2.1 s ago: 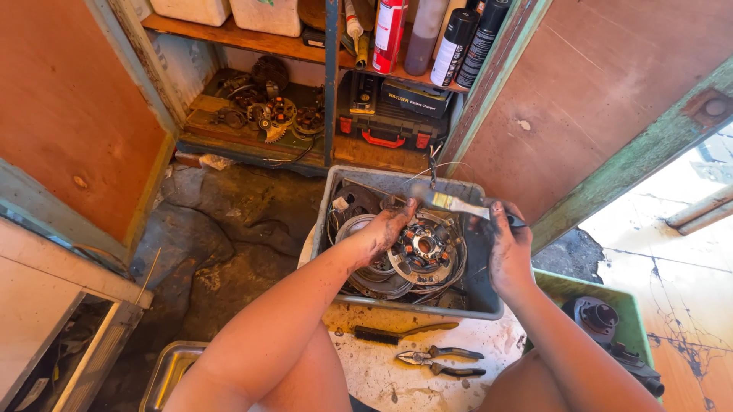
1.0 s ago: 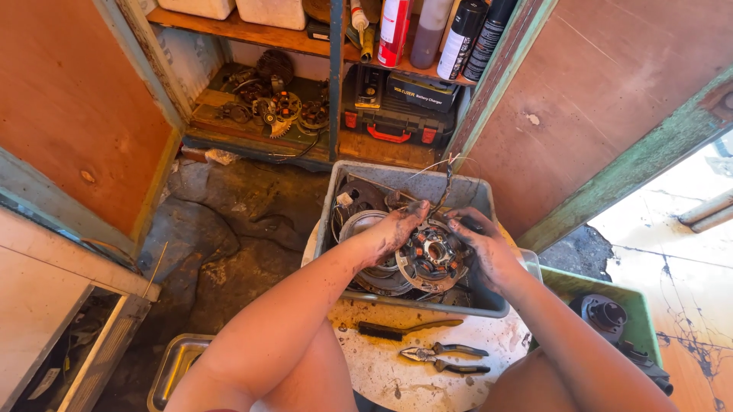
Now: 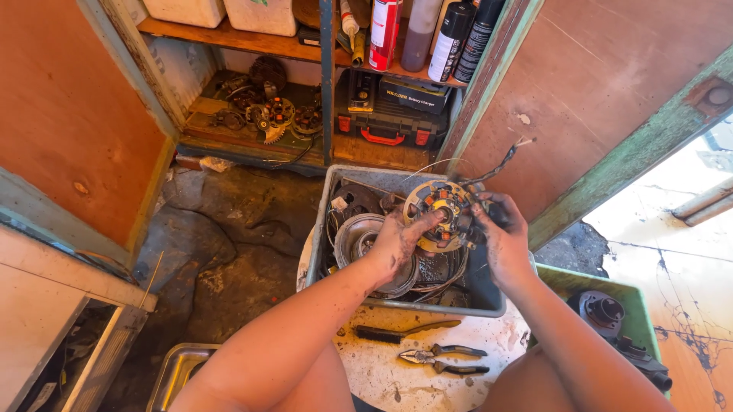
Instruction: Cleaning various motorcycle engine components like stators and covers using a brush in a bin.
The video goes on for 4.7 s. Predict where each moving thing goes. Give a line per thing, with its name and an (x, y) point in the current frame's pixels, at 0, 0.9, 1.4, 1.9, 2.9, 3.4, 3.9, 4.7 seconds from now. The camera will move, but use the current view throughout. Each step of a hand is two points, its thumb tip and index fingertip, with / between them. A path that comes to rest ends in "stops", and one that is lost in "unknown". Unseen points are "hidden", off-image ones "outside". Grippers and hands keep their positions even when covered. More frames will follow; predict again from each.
round stator plate with copper coils: (440, 215) (424, 218) (420, 206) (414, 204) (392, 183) (397, 186) (392, 182) (369, 179)
paintbrush with dark handle: (493, 212) (489, 206) (513, 215) (494, 210) (452, 250) (477, 244) (485, 224) (449, 250)
left hand: (430, 211)/(424, 216) (428, 219)/(416, 207) (419, 219)/(407, 194) (420, 206)/(402, 190) (379, 181)/(372, 194) (376, 191)/(365, 190) (364, 189)/(367, 186) (349, 182)/(366, 181)
right hand: (472, 203)/(477, 196) (506, 206)/(498, 205) (525, 208)/(515, 207) (505, 221)/(496, 216) (444, 252)/(435, 252) (467, 241)/(460, 244) (475, 223)/(464, 220) (442, 263)/(439, 240)

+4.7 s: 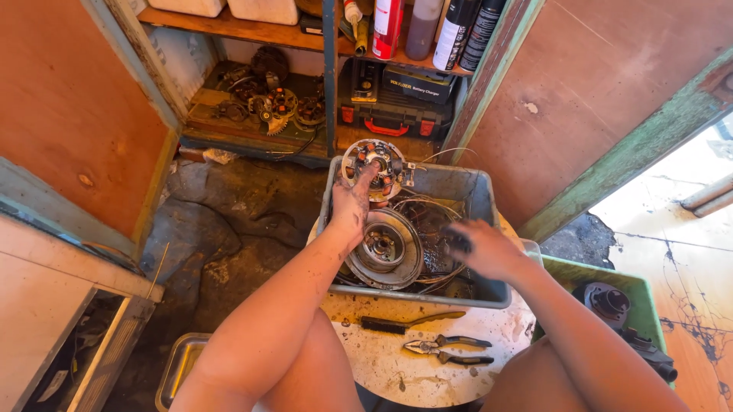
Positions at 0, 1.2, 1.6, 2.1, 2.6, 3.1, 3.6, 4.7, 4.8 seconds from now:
paintbrush with dark handle: (456, 240) (412, 248) stops
left hand: (354, 172)/(371, 171) (364, 173)/(379, 162) (381, 166)/(366, 166) (385, 161)/(372, 166) (380, 162)/(370, 167) (370, 170)/(366, 168) (384, 165)/(373, 167) stops
right hand: (448, 253)/(445, 230) (392, 233)/(382, 226) (392, 238)/(381, 225) (389, 239)/(385, 222) (392, 235)/(390, 225) (399, 230)/(397, 219) (457, 236)/(460, 227) (400, 246)/(394, 236) (396, 247)/(393, 240)

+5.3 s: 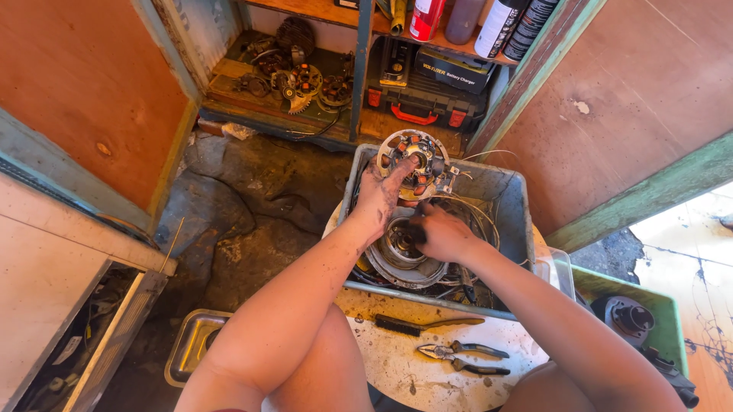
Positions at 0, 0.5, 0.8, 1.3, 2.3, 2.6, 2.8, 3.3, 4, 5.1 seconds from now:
round stator plate with copper coils: (412, 164) (416, 162) (415, 163) (415, 162) (415, 161) (413, 160) (413, 158) (419, 168) (445, 228) (409, 235)
left hand: (419, 169)/(405, 162) (424, 170)/(409, 160) (426, 172)/(412, 160) (430, 175)/(416, 160) (433, 183)/(421, 164) (431, 185)/(420, 165) (431, 186)/(420, 164) (431, 190)/(422, 166) (421, 240)/(443, 219) (396, 225)/(393, 216)
right hand: (415, 248)/(409, 231) (395, 251)/(390, 245) (394, 251)/(393, 244) (397, 254)/(393, 245) (474, 246)/(472, 226) (433, 272)/(417, 255) (433, 271)/(410, 255) (453, 235)/(439, 215) (467, 195)/(456, 197) (428, 233)/(435, 233)

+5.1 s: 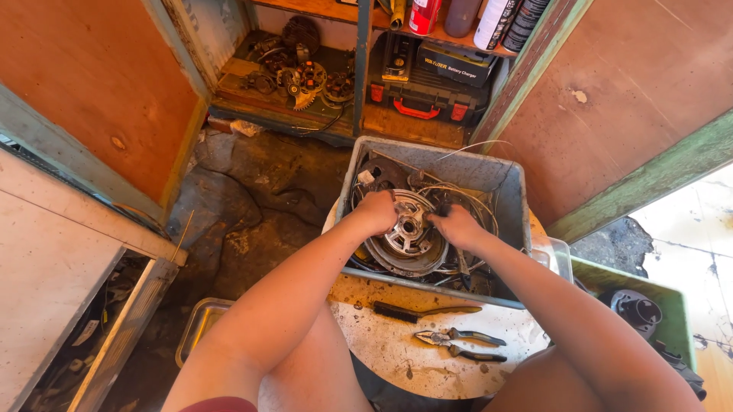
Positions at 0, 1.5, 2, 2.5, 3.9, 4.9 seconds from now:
round stator plate with copper coils: (409, 223) (411, 229) (402, 230) (410, 230) (411, 235) (433, 201)
round finned metal flywheel: (407, 241) (407, 241) (407, 241) (407, 241) (412, 243) (440, 185)
left hand: (396, 214)/(393, 206) (397, 257)/(409, 205) (380, 217)/(380, 198) (391, 205)/(387, 194) (379, 235)/(360, 222) (392, 195)/(386, 184)
right hand: (425, 219)/(432, 220) (408, 264)/(418, 201) (403, 269)/(403, 206) (435, 219)/(439, 213) (440, 234)/(447, 227) (472, 212)/(492, 187)

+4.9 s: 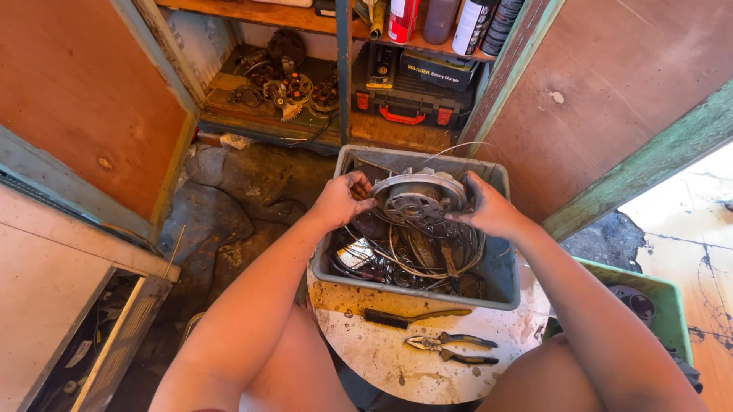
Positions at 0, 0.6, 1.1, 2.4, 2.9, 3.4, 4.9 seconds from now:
paintbrush with dark handle: (449, 261) (449, 261) (449, 261) (449, 261) (455, 251) (442, 215) (413, 234)
round finned metal flywheel: (419, 192) (414, 212) (414, 250) (411, 230) (396, 228) (383, 227) (382, 226)
left hand: (375, 203)/(369, 193) (368, 207)/(375, 231) (384, 228)/(384, 236) (420, 225)/(386, 219) (380, 195)/(360, 203) (382, 194)/(359, 204) (362, 191)/(358, 204)
right hand: (452, 217)/(471, 191) (461, 232)/(462, 207) (465, 239)/(454, 226) (467, 198)/(471, 190) (454, 266)/(454, 243) (463, 228)/(457, 209) (436, 250)/(424, 238)

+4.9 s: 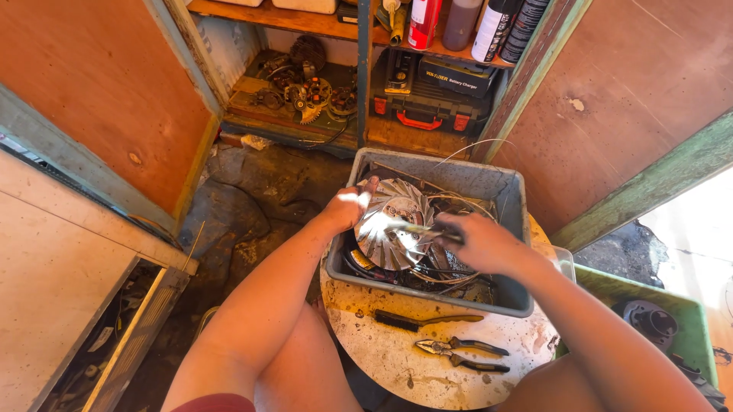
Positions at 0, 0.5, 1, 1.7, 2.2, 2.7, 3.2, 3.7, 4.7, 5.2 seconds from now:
round stator plate with copper coils: hidden hidden hidden hidden hidden hidden (556, 239) hidden hidden (626, 305)
paintbrush with dark handle: (424, 231) (415, 245) (431, 242) (378, 244) (466, 233) stops
round finned metal flywheel: (394, 223) (393, 223) (394, 224) (390, 215) (394, 223) (454, 235) (550, 260) (690, 293) (631, 300) (614, 301)
left hand: (376, 188)/(372, 201) (379, 182)/(371, 205) (376, 184)/(371, 205) (355, 182)/(352, 193) (382, 219)/(364, 213) (440, 261)/(428, 233) (508, 270)/(508, 239) (632, 382)/(637, 360) (590, 361)/(583, 355) (590, 353)/(588, 349)
right hand: (446, 247)/(434, 235) (438, 256)/(425, 242) (452, 248)/(440, 239) (404, 261)/(390, 248) (470, 238)/(472, 220) (462, 261)/(460, 220) (567, 285)/(596, 262) (690, 320)/(711, 299) (651, 319)/(650, 308) (607, 316)/(608, 312)

